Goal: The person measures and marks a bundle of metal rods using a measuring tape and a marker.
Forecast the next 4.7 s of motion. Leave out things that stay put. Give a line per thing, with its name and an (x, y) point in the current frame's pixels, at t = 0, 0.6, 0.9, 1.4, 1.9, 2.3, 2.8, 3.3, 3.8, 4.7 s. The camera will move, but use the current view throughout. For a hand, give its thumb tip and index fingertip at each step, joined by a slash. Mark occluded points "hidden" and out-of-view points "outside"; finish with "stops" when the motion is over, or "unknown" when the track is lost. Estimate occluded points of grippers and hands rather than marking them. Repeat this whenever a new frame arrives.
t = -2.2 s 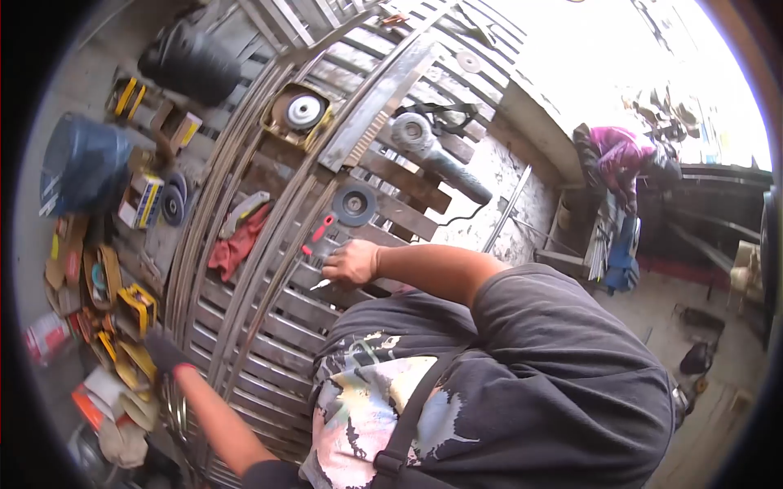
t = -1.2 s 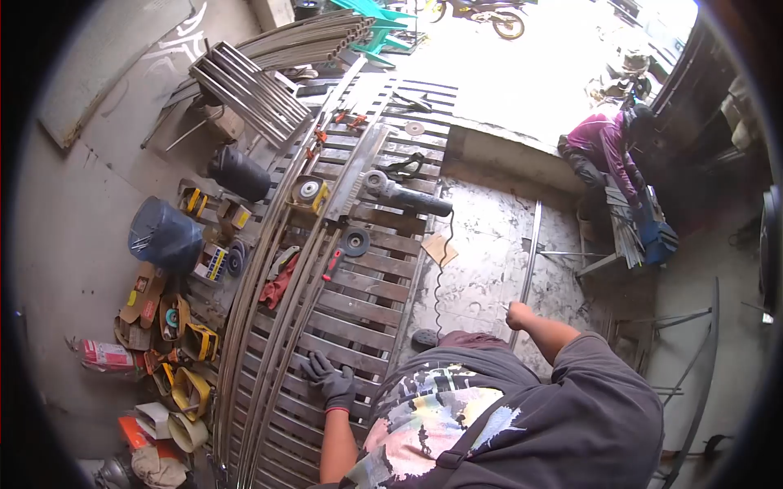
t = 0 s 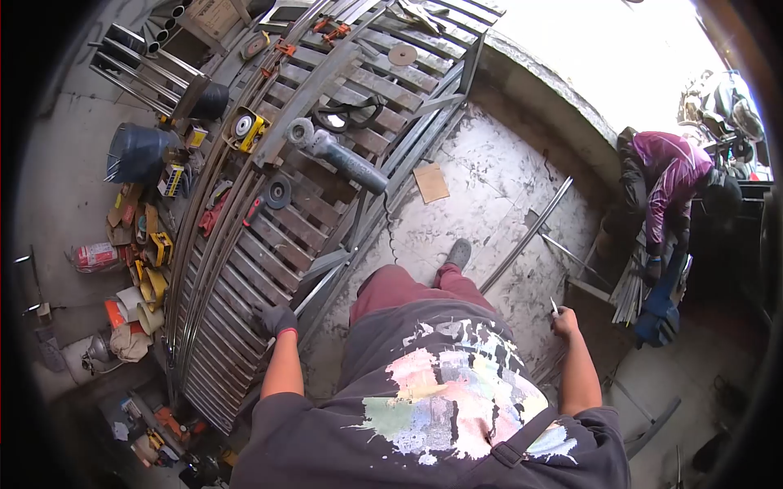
small white marker-like stick: (554, 306) (577, 241) (570, 138) (521, 20) (510, 13) (508, 16) (511, 26) (500, 30) (502, 24) (502, 24)
left hand: (273, 305)/(251, 298) (291, 278)/(281, 285) (300, 272)/(292, 278) (346, 269)/(344, 276) (521, 228)/(513, 225) (556, 227)/(544, 224) unknown
right hand: (552, 312)/(551, 312) (575, 256)/(576, 252) (574, 152)/(576, 153) (529, 34)/(528, 33) (509, 20)/(509, 18) (507, 21)/(504, 21) (523, 43)/(522, 45) (508, 42)/(504, 42) (518, 39)/(517, 40) (518, 35)/(518, 36)

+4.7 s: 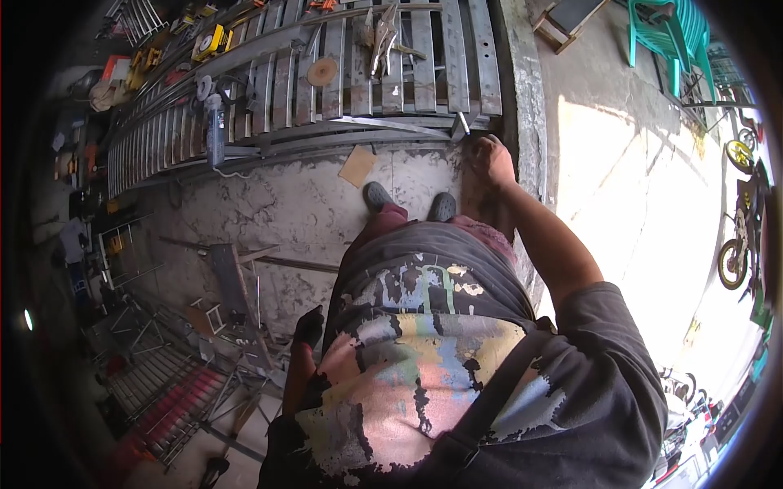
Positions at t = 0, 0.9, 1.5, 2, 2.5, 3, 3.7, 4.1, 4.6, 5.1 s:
angle grinder: (214, 123) (214, 123) (214, 123) (214, 123) (233, 111) (202, 116) (196, 119) (184, 121) (176, 125) (172, 130)
left hand: (320, 317)/(322, 307) (325, 329)/(324, 319) (321, 321)/(322, 316) (257, 332)/(261, 329) (208, 269)/(212, 267) (180, 238)/(183, 239) (162, 225)/(165, 225) (163, 230)/(165, 231) (160, 216)/(163, 216) (169, 230)/(172, 231)
right hand: (468, 149)/(475, 150) (486, 226)/(488, 221) (435, 195)/(433, 192) (249, 167)/(250, 155) (228, 124)/(247, 112) (204, 123)/(226, 120) (209, 122)/(221, 115) (202, 129)/(212, 124) (200, 128)/(209, 125) (202, 135)/(213, 121)

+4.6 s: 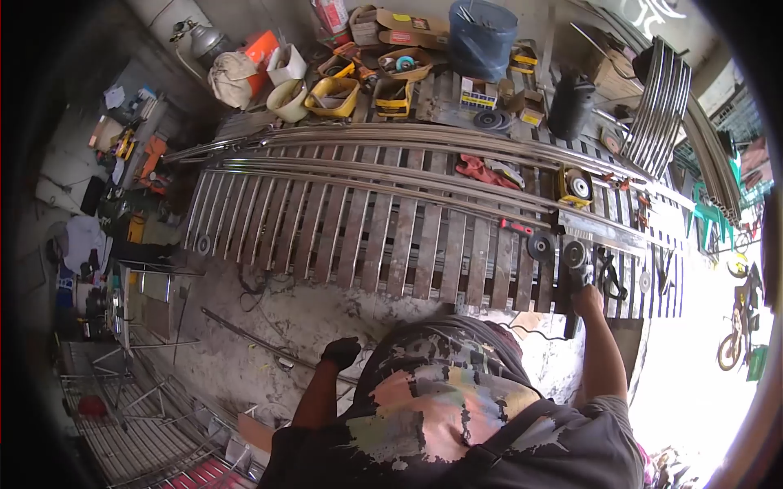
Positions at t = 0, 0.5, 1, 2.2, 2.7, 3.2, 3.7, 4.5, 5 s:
left hand: (353, 351)/(353, 350) (349, 369)/(349, 369) (373, 401)/(374, 402) (367, 381)/(362, 373) (186, 370)/(110, 331) unknown
right hand: (577, 296)/(583, 296) (576, 304)/(583, 293) (490, 259)/(494, 236) (499, 297)/(495, 273) (723, 232)/(734, 199) unknown

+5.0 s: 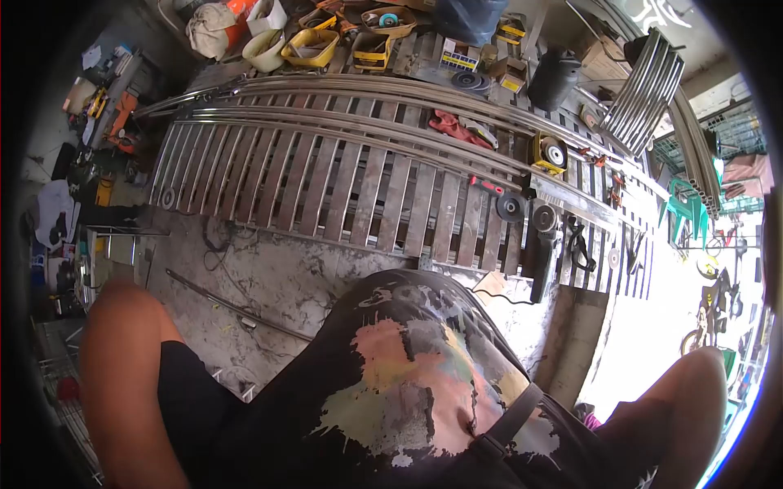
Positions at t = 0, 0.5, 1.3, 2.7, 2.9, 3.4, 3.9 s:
dark navy cloth: hidden (572, 396) (370, 236) (637, 219) hidden (705, 116) (705, 116)

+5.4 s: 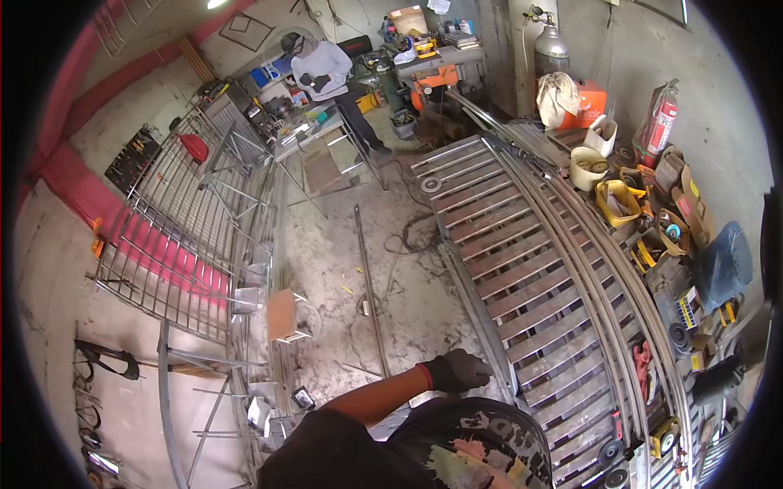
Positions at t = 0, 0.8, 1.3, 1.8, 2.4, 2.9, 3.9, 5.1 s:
left hand: (484, 381)/(482, 377) (561, 467)/(584, 460) (553, 485)/(569, 481) outside (441, 454)/(458, 461) (488, 485)/outside (524, 356)/(531, 343) (417, 407)/(408, 402)
right hand: (525, 413)/(524, 413) (461, 416)/(457, 414) (437, 407)/(433, 403) (458, 413)/(450, 408) (552, 483)/(538, 488) outside (646, 434)/(662, 424) (724, 367)/(738, 358)

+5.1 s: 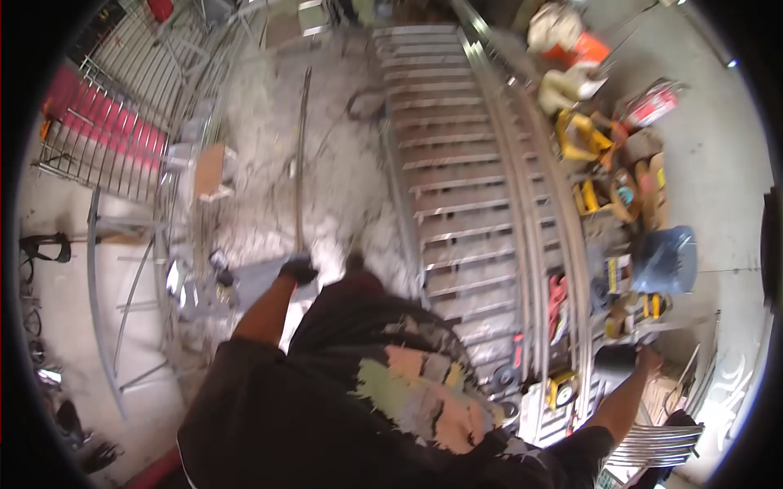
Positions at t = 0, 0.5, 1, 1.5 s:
black water jug: (618, 363) (621, 299) (488, 222) (490, 220)
left hand: (318, 271)/(310, 264) (332, 230)/(331, 224) (416, 135)/(428, 127) (472, 238)/(526, 232)
right hand: (641, 350)/(656, 352) (629, 308)/(662, 291) (478, 221)/(523, 200) (473, 232)/(519, 219)

